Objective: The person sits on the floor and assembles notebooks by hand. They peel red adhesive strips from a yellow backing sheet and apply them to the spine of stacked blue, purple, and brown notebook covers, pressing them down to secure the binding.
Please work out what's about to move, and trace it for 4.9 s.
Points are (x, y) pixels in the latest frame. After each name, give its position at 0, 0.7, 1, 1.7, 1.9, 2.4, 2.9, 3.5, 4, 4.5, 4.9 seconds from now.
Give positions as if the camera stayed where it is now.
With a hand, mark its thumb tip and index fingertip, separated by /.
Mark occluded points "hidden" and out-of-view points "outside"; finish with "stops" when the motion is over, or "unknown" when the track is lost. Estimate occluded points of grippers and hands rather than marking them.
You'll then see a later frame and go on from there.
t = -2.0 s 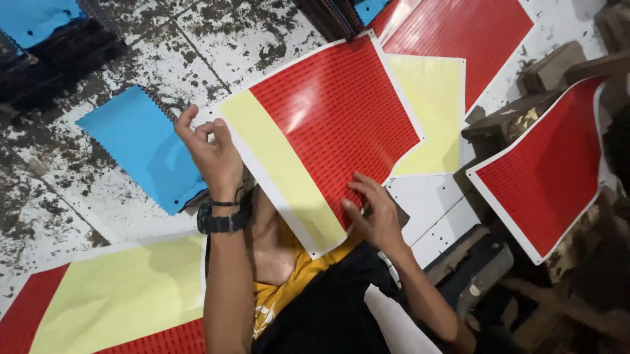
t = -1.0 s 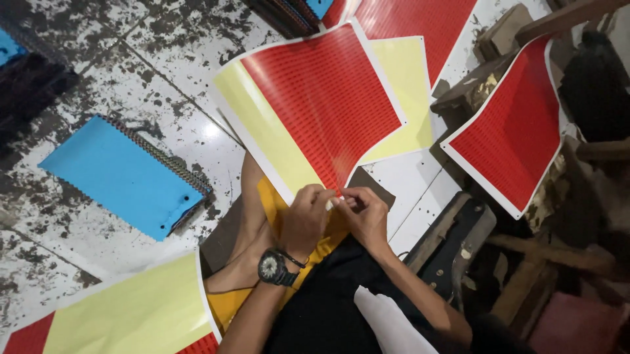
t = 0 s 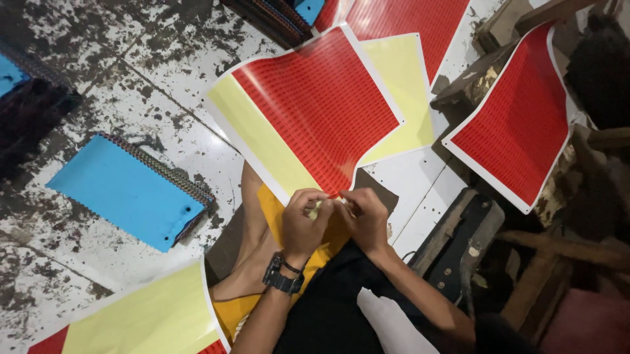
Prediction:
small red sticker: hidden hidden hidden hidden hidden hidden (310, 175) (310, 176) (309, 176) (309, 175) (295, 177)
left hand: (332, 201)/(329, 197) (329, 199)/(315, 180) (333, 205)/(315, 175) (324, 199)/(308, 171) (326, 196)/(307, 172) (314, 181)/(296, 165) (287, 181)/(270, 161) (280, 181)/(269, 163) (278, 184)/(265, 166) (277, 183)/(263, 166) (263, 185)/(253, 172)
right hand: (334, 202)/(340, 190) (329, 198)/(335, 189) (335, 207)/(334, 200) (327, 197)/(333, 193) (331, 207)/(327, 193) (323, 188)/(330, 184) (314, 197)/(324, 176) (317, 192)/(323, 187) (321, 183)/(334, 173) (323, 188)/(329, 185) (305, 216)/(312, 200)

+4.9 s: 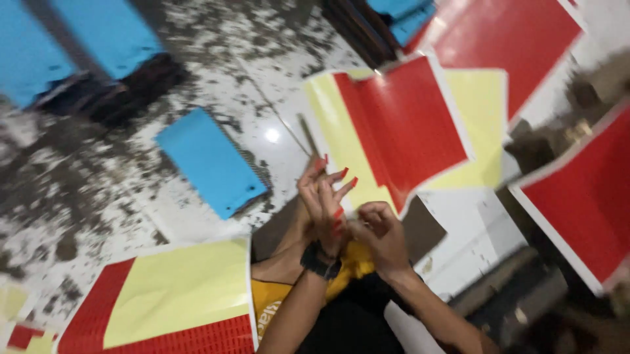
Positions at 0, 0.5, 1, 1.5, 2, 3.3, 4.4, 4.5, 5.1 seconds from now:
fabric swatch book with blue cover: (212, 163) (212, 163) (212, 163) (223, 162) (223, 160) (218, 163) (221, 162) stops
small red sticker: (353, 182) (224, 209) (197, 142) (173, 135) hidden hidden hidden hidden hidden
small red sticker: hidden (219, 244) hidden hidden hidden (167, 175) (163, 175) (162, 175) hidden
small red sticker: hidden (217, 258) hidden hidden hidden (169, 180) hidden hidden hidden
small red sticker: hidden (220, 269) hidden hidden hidden (169, 186) hidden hidden hidden
left hand: (323, 182)/(316, 168) (186, 211)/(224, 210) (157, 181)/(159, 166) (168, 155)/(166, 146) (168, 156)/(163, 141) (153, 154)/(143, 128) (141, 159)/(145, 141) (136, 159)/(134, 141) (151, 156)/(144, 129)
right hand: (352, 223)/(362, 209) (240, 206)/(236, 204) (206, 142)/(208, 143) (183, 133)/(185, 135) (186, 127)/(179, 120) (175, 135)/(174, 134) (181, 127)/(183, 126) (179, 128)/(184, 129) (181, 134)/(182, 136)

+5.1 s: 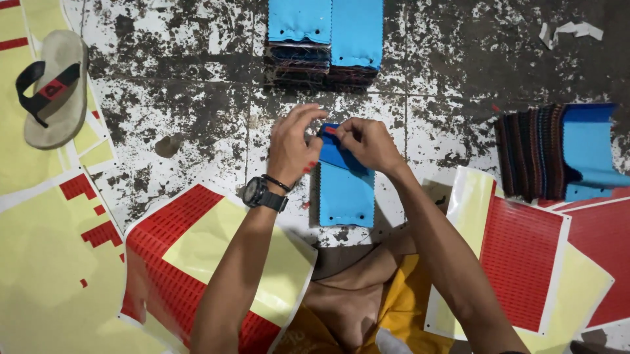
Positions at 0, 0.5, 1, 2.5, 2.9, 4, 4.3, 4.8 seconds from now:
small red sticker: hidden hidden (308, 155) (316, 161) (319, 158) (327, 149) (331, 145) (331, 131)
small red sticker: hidden hidden hidden (313, 166) (315, 163) (321, 156) (318, 153) hidden
left hand: (311, 137)/(325, 114) (314, 136)/(325, 132) (302, 129)/(316, 115) (311, 135)/(327, 123) (316, 137)/(328, 133) (329, 115)/(329, 116) (314, 113)/(316, 110) (319, 137)/(328, 135)
right hand: (340, 136)/(337, 137) (338, 135)/(339, 136) (347, 130)/(346, 134) (339, 138)/(336, 137) (337, 137)/(338, 137) (336, 153)/(334, 152) (342, 149)/(338, 149) (341, 135)/(339, 136)

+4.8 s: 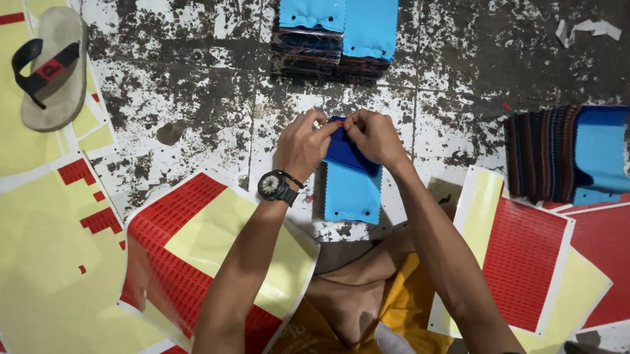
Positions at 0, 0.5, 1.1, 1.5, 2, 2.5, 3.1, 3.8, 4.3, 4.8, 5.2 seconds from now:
small red sticker: hidden hidden (332, 145) (337, 141) (343, 125) hidden hidden hidden hidden hidden hidden
left hand: (326, 130)/(335, 128) (320, 129)/(331, 122) (329, 104)/(331, 104) (320, 104)/(321, 92) (323, 125)/(335, 126) (317, 127)/(330, 122) (328, 106)/(330, 101) (326, 124)/(335, 128) (319, 123)/(335, 115) (335, 128)/(331, 137) (343, 125)/(330, 142)
right hand: (348, 129)/(346, 130) (352, 120)/(353, 123) (338, 152)/(337, 149) (346, 148)/(343, 147) (350, 134)/(345, 134) (353, 125)/(353, 127) (337, 157)/(334, 155) (346, 134)/(344, 131) (355, 129)/(357, 128) (348, 171)/(344, 157) (350, 205)/(349, 207)

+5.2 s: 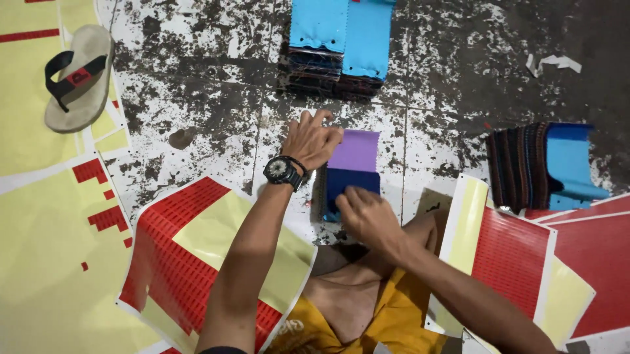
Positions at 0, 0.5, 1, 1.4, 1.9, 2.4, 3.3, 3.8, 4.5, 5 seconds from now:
red and yellow sticker sheet: (497, 262) (497, 262) (485, 256) (495, 256) (501, 258) (493, 257) (505, 260) (499, 258) (491, 259) (499, 260)
left hand: (341, 131)/(329, 148) (361, 154)/(366, 146) (456, 302)/(472, 296) (449, 294)/(458, 291) (460, 299)/(465, 287) (461, 289)/(460, 286) (464, 298)/(469, 275) (454, 291)/(455, 262) (463, 284)/(472, 255) (463, 281)/(465, 247)
right hand: (347, 204)/(346, 206) (383, 232)/(388, 218) (456, 297)/(460, 295) (452, 292)/(452, 295) (459, 295)/(460, 295) (439, 291)/(452, 291) (447, 295)/(457, 294) (450, 284)/(459, 287) (445, 283)/(453, 285) (461, 285)/(472, 281)

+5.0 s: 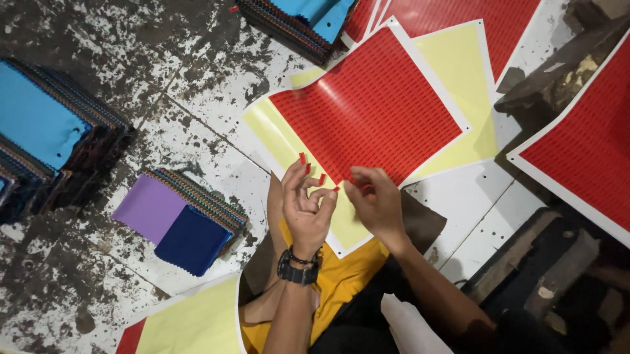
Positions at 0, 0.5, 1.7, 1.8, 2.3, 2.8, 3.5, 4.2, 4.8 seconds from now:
small red sticker: (336, 189) hidden (330, 174) (330, 174) (324, 183) (325, 175) (190, 276) (120, 222) (138, 204)
left hand: (333, 192)/(305, 167) (320, 172)/(297, 151) (292, 175)/(285, 155) (291, 178)/(285, 156) (279, 180)/(280, 156) (276, 176)/(276, 154) (150, 285)/(198, 264) (129, 240)/(124, 230) (135, 226)/(135, 214)
right hand: (346, 185)/(352, 170) (341, 183)/(348, 175) (314, 217)/(320, 211) (312, 214)/(328, 194) (330, 174)/(337, 167) (320, 218)/(329, 214) (201, 273)/(193, 268) (127, 219)/(130, 218) (152, 201)/(140, 186)

